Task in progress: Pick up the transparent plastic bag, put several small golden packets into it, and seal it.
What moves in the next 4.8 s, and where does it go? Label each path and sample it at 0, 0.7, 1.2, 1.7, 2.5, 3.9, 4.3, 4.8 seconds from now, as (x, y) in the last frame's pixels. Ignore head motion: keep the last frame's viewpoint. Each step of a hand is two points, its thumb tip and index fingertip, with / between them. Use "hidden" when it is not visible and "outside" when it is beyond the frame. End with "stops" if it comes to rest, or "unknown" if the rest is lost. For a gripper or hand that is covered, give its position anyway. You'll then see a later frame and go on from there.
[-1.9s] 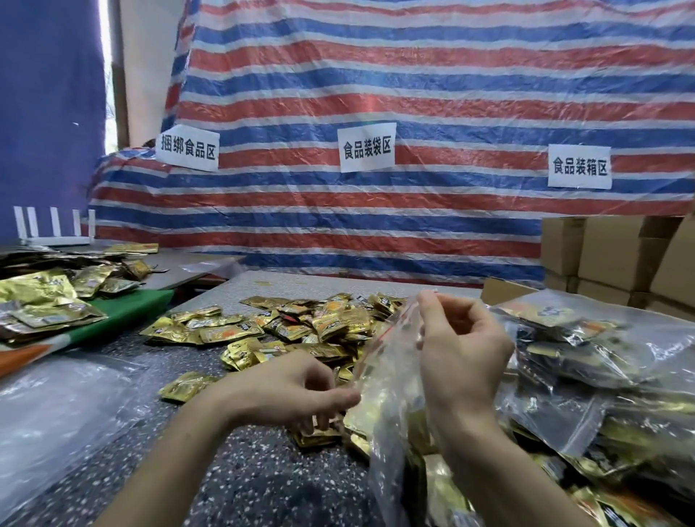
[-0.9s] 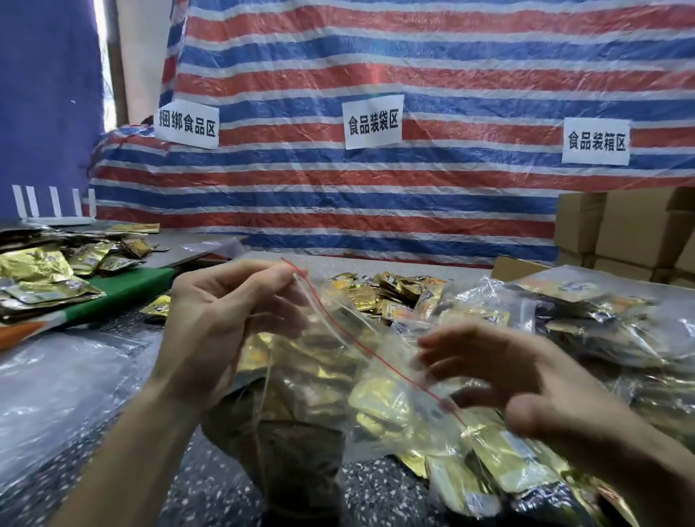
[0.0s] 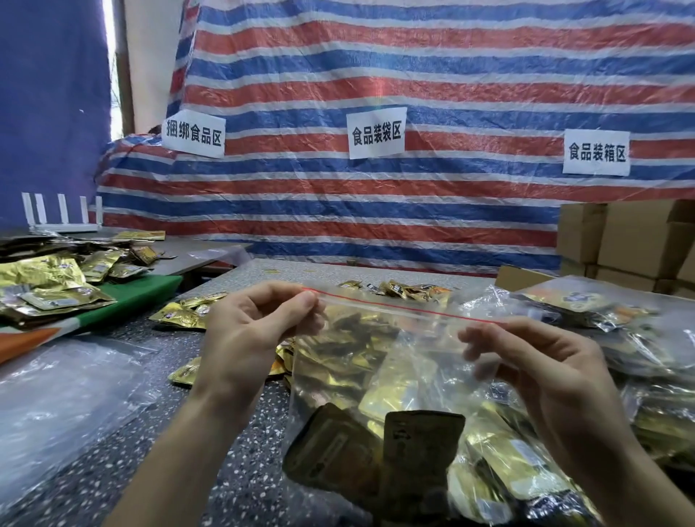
clear zip bag with golden packets: (386, 407) (386, 412) (299, 409) (272, 415) hidden (332, 378) (347, 388) (477, 353)
left hand: (316, 300)/(323, 300) (331, 316)/(337, 318) (335, 310)/(349, 302) (332, 303)/(339, 322) (326, 304)/(337, 326) (271, 284)/(287, 306) (273, 290)/(290, 312) (322, 316)/(332, 321)
right hand: (488, 338)/(463, 333) (481, 310)/(476, 316) (323, 307)/(344, 316) (329, 321)/(349, 329) (325, 326)/(346, 338) (462, 465)/(456, 378) (374, 371)/(372, 383) (536, 323)/(537, 331)

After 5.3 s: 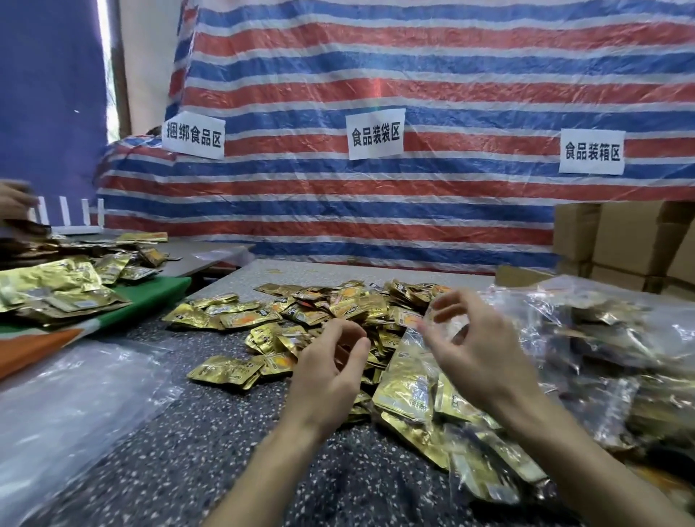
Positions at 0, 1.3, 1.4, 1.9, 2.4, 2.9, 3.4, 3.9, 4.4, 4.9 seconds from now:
clear zip bag: hidden hidden (36, 436) (161, 428) (335, 490) (362, 486) (352, 442) (349, 468) (373, 508) (364, 482)
bundle of golden packets: hidden hidden hidden hidden hidden hidden hidden hidden (318, 366) (335, 328)
left hand: (368, 342)/(370, 341) (120, 406)/(122, 395) (107, 410)/(112, 394) (245, 338)/(247, 339) (428, 471)/(410, 476) (388, 414)/(390, 438) (342, 382)/(338, 407) (395, 382)/(389, 400) (328, 380)/(337, 360) (307, 323)/(311, 322)
right hand: (420, 318)/(436, 302) (403, 390)/(403, 381) (402, 392)/(402, 382) (410, 371)/(407, 379) (391, 414)/(398, 429) (391, 429)/(403, 441) (431, 377)/(433, 375) (434, 406)/(426, 402) (416, 445)/(411, 440) (428, 410)/(424, 405)

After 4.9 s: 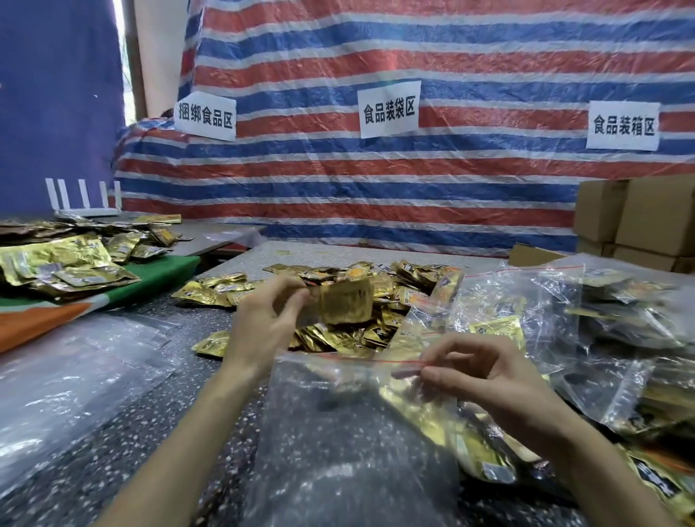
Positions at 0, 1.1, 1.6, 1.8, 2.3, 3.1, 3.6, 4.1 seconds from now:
clear zip bag: (353, 451) (406, 418) (405, 424) (403, 422) (396, 417) (400, 430) (459, 426) (428, 409)
bundle of golden packets: (335, 302) (405, 448) (403, 450) (400, 453) (397, 446) (413, 483) (447, 493) (437, 488)
bundle of golden packets: hidden hidden hidden (351, 370) (289, 284) (411, 330) (435, 428) (418, 430)
left hand: (306, 297)/(311, 296) (348, 257)/(358, 263) (371, 392)/(368, 370) (363, 367)/(369, 362) (225, 253)/(256, 263) (398, 219)/(385, 283) (386, 349)/(374, 337) (349, 313)/(356, 317)
right hand: (423, 382)/(419, 377) (463, 320)/(453, 318) (468, 336)/(451, 329) (448, 342)/(449, 335) (452, 345)/(447, 337) (458, 325)/(452, 318) (487, 311)/(475, 301) (476, 331)/(470, 310)

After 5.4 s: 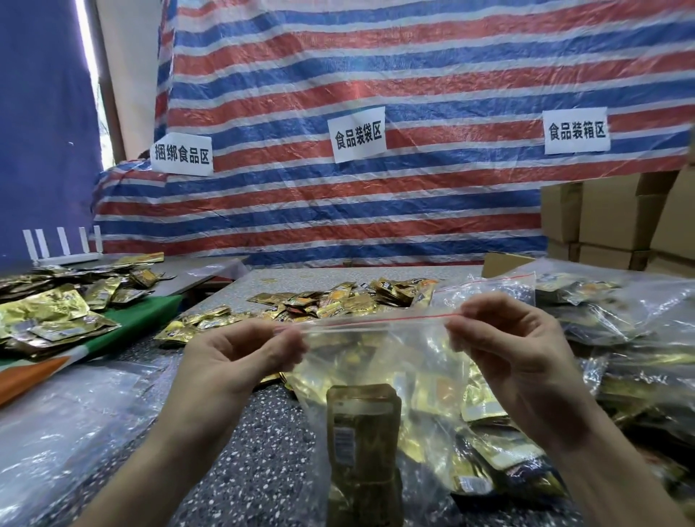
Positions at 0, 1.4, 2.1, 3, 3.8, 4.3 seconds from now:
clear zip bag: (382, 418) (364, 447) (360, 451) (362, 455) (369, 449) (361, 457)
bundle of golden packets: (366, 494) (338, 423) (337, 423) (345, 426) (351, 432) (341, 429)
bundle of golden packets: (364, 446) (347, 484) (340, 495) (346, 508) (357, 515) (350, 513)
left hand: (299, 341)/(303, 337) (320, 344)/(320, 345) (329, 353)/(329, 344) (362, 359)/(356, 359) (299, 361)/(306, 360) (305, 355)/(312, 362)
right hand: (460, 339)/(463, 316) (311, 349)/(320, 351) (351, 364)/(360, 364) (379, 369)/(384, 371) (445, 370)/(448, 359) (298, 350)/(308, 350)

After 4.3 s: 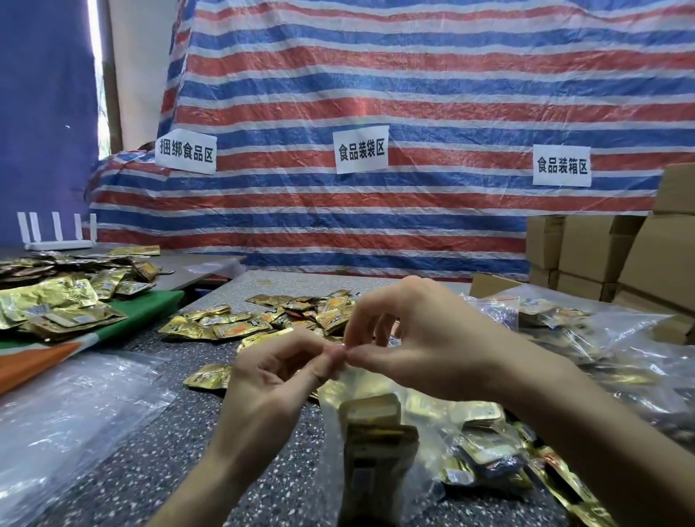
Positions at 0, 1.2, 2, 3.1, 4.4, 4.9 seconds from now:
clear zip bag: (386, 435) (389, 437) (383, 432) (392, 431) (488, 434) (488, 434)
bundle of golden packets: (377, 475) (377, 484) (370, 480) (371, 477) (486, 462) (486, 462)
left hand: (341, 354)/(346, 360) (345, 366)/(348, 374) (326, 353)/(327, 359) (317, 350)/(327, 349) (349, 359)/(354, 344) (132, 414)/(119, 417)
right hand: (338, 350)/(344, 350) (377, 373)/(387, 377) (428, 362)/(432, 365) (480, 365)/(472, 353) (373, 343)/(371, 328) (345, 377)/(339, 364)

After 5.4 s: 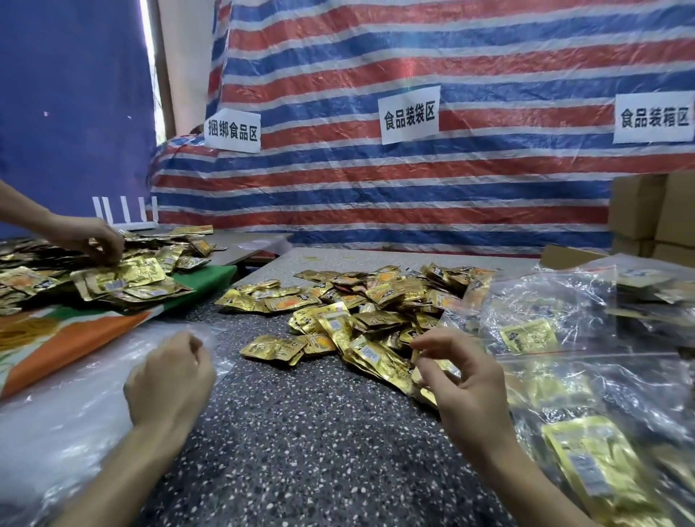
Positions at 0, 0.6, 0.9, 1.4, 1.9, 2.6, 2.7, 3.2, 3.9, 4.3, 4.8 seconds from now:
clear zip bag: (130, 402) (351, 400) (355, 400) (388, 395) (379, 399) (380, 416) (392, 416) (393, 418) (391, 403) (382, 426) (380, 423)
bundle of golden packets: hidden hidden hidden hidden hidden hidden hidden (361, 354) (352, 278) (377, 320) (381, 341)
left hand: (197, 347)/(200, 357) (427, 382)/(430, 377) (408, 397)/(407, 399) (368, 358)/(372, 392) (350, 350)/(352, 382) (383, 360)/(382, 337) (401, 373)/(383, 341) (380, 353)/(366, 348) (341, 295)/(327, 268) (360, 301)/(356, 261) (394, 333)/(378, 289)
right hand: (415, 359)/(411, 350) (421, 340)/(437, 374) (427, 377)/(432, 392) (446, 358)/(452, 384) (410, 402)/(389, 364) (455, 371)/(448, 369) (457, 370)/(451, 370) (454, 363)/(452, 368) (448, 361)/(444, 363) (435, 360)/(429, 359) (426, 366)/(419, 362)

